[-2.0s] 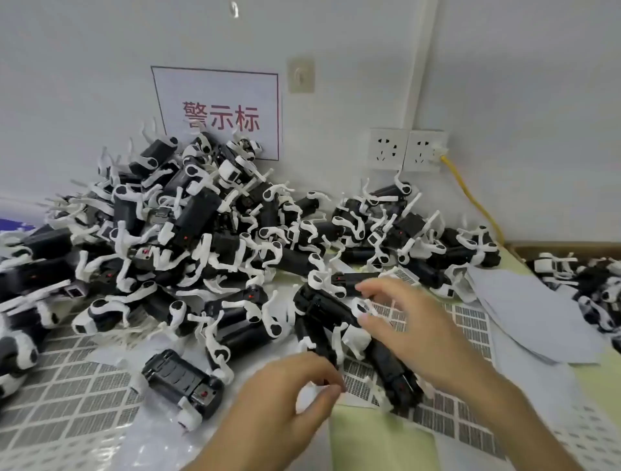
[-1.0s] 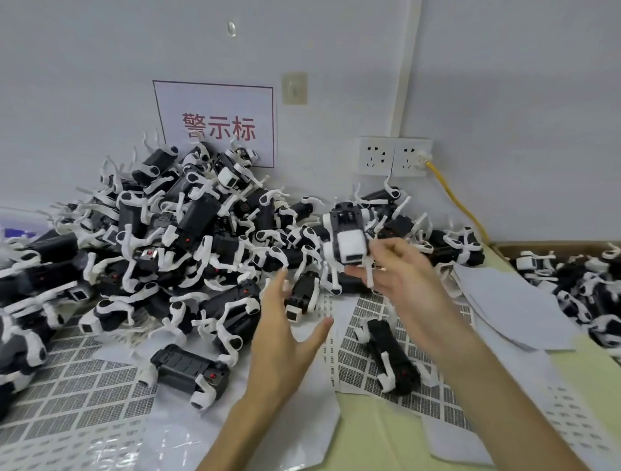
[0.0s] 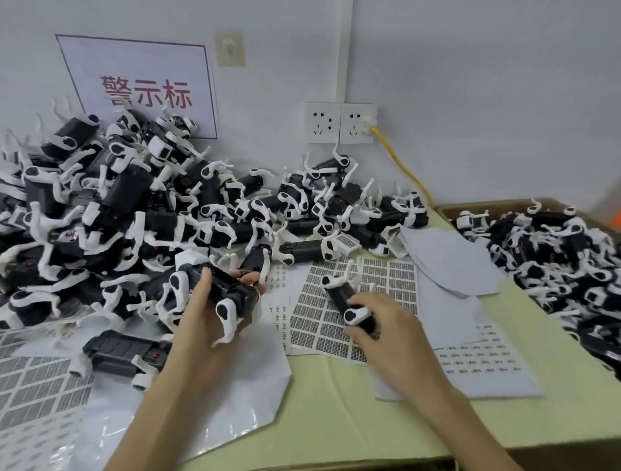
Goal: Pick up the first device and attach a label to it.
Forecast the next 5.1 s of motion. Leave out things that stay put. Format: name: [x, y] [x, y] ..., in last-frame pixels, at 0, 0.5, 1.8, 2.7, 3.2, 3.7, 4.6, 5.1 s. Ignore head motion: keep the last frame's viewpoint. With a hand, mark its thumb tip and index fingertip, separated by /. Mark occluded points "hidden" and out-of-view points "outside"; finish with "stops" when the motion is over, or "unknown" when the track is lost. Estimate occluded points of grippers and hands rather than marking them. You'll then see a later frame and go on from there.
black and white robot dog toy: [221, 288] [229, 292] [223, 307] [215, 309] [257, 270] [219, 254] [259, 290] [264, 295]
black and white robot dog toy: [351, 304] [444, 281] stops
barcode sticker sheet: [357, 306] [357, 306] [382, 308] [388, 321] [405, 310] stops
glossy white sheet of small labels: [278, 306] [278, 306] [274, 294] [372, 277] [319, 308] [330, 326] [333, 348] [340, 352]
left hand: [212, 272]/[243, 277] [224, 273]/[251, 277] [238, 289]/[252, 300] [228, 291]/[248, 304] [290, 266]/[297, 274] [242, 249]/[258, 249] [275, 307]/[290, 293] [279, 315]/[292, 305]
right hand: [343, 328]/[344, 301] [434, 306]/[447, 268] [263, 308]/[291, 291] [378, 254]/[366, 228] [325, 289]/[312, 246] [319, 280]/[320, 242] [297, 296]/[298, 284] [304, 290]/[305, 293]

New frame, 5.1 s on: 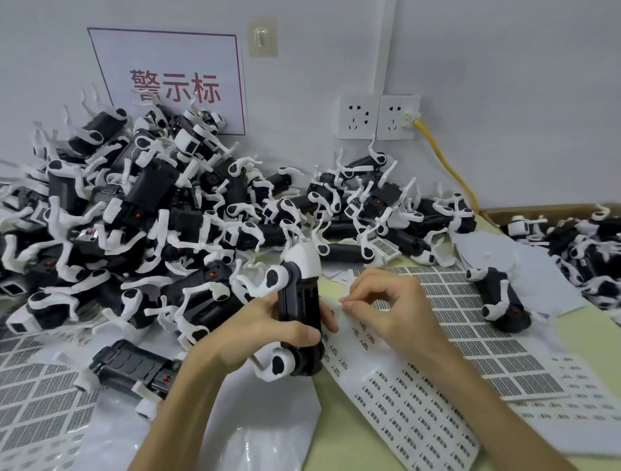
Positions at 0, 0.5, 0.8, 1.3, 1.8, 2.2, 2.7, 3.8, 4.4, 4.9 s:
black and white robot dog toy: [300, 309] [286, 286] [282, 281] [291, 281] [305, 293] [309, 295] [303, 271] [347, 281] [331, 286] [341, 292]
small white label: [342, 300] [358, 268] [350, 256] [354, 264] [358, 270] [363, 271] hidden hidden [389, 251] [359, 278]
left hand: [319, 335]/[332, 322] [308, 303]/[313, 262] [305, 290]/[318, 287] [316, 280]/[332, 284] [327, 308]/[334, 301] [334, 314]/[335, 303] [300, 248]/[322, 247] [321, 268]/[356, 297] [340, 286]/[352, 279] [351, 301]/[353, 283]
right hand: [343, 303]/[345, 307] [363, 275]/[359, 264] [364, 277]/[360, 238] [361, 285]/[350, 241] [360, 273]/[358, 267] [360, 273]/[363, 274] [326, 318]/[343, 245] [389, 257]/[382, 239] [394, 254]/[389, 248] [361, 276]/[356, 279]

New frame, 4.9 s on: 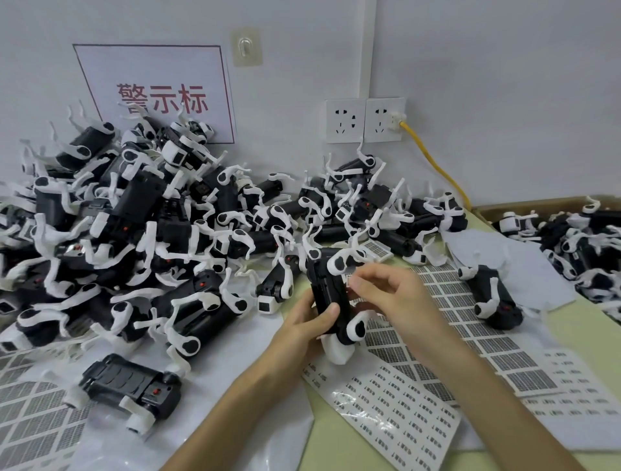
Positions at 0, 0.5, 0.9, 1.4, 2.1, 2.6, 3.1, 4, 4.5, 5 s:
small white label: [347, 282] [348, 281] [347, 283] [347, 283] [348, 284] [348, 285] [346, 283] [347, 284] [344, 279] [335, 283]
left hand: [341, 305]/[344, 287] [345, 308]/[343, 281] [347, 309]/[344, 284] [349, 313]/[344, 288] [349, 312]/[343, 289] [351, 312]/[344, 286] [347, 306]/[345, 280] [342, 302]/[358, 285] [339, 294]/[358, 288] [294, 274]/[340, 328]
right hand: [350, 280]/[345, 283] [349, 281]/[347, 284] [350, 279]/[347, 284] [348, 282]/[350, 287] [349, 282]/[348, 287] [348, 283]/[349, 287] [345, 281]/[354, 295] [345, 278]/[342, 289] [350, 280]/[358, 295] [355, 294]/[340, 259]

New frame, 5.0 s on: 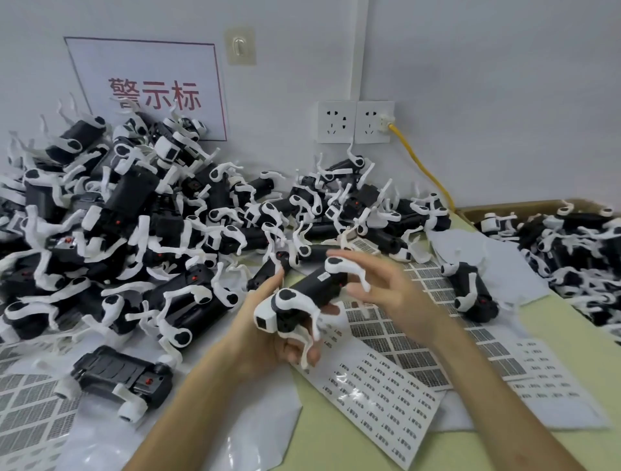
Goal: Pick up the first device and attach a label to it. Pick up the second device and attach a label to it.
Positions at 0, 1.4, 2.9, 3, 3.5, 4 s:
black and white robot dog toy: [267, 272] [267, 272] [330, 265] [330, 267] [320, 275] [272, 255]
left hand: [285, 268]/[329, 320] [267, 289]/[266, 263] [265, 252]/[279, 285] [269, 256]/[280, 262] [318, 293]/[314, 275] [287, 275]/[258, 264]
right hand: [343, 287]/[329, 255] [381, 259]/[369, 262] [352, 263]/[350, 252] [355, 261]/[349, 256] [358, 260]/[338, 263] [318, 317]/[319, 294]

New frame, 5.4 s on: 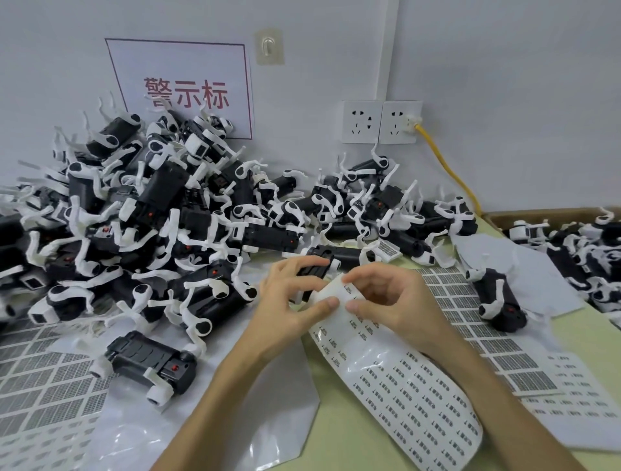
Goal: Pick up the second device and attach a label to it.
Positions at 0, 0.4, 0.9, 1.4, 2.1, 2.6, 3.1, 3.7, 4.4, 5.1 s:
glossy white sheet of small labels: [393, 374] [389, 376] [382, 381] [385, 384] [385, 384] [385, 384] [386, 385] [388, 386] [385, 388] [382, 393]
right hand: [345, 304]/[343, 278] [341, 302]/[342, 277] [334, 314]/[333, 291] [345, 296]/[343, 297] [340, 302]/[343, 291] [345, 299]/[347, 295] [340, 298]/[345, 289] [350, 289]/[346, 287] [346, 295]/[345, 293] [353, 283]/[350, 281]

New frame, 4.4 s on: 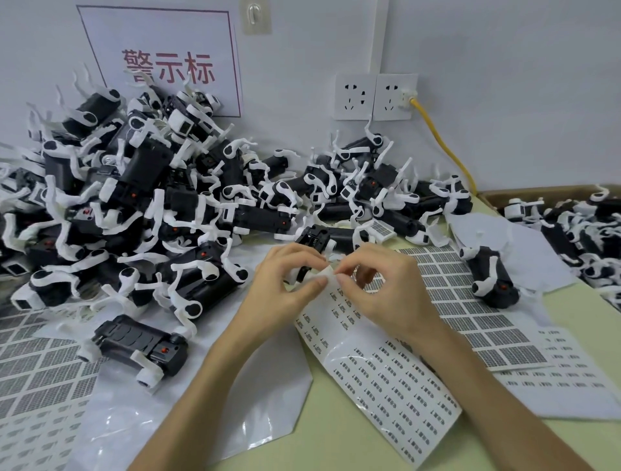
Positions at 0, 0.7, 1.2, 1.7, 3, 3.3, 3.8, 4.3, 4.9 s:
black and white robot dog toy: [311, 242] [311, 242] [311, 242] [308, 247] [326, 256] [333, 266] [334, 273] stops
small white label: [332, 271] [341, 262] [333, 263] [354, 266] [362, 240] [356, 248] [347, 260] stops
left hand: [325, 275]/[329, 269] [332, 281]/[343, 272] [327, 283]/[336, 272] [314, 264]/[314, 248] [336, 279]/[332, 249] [345, 287]/[339, 257] [350, 294]/[337, 265] [353, 297]/[338, 264] [354, 297]/[339, 264]
right hand: [339, 275]/[338, 272] [345, 262]/[342, 260] [340, 265]/[335, 257] [342, 266]/[343, 269] [366, 244]/[362, 248] [356, 247]/[349, 250] [350, 256]/[344, 262] stops

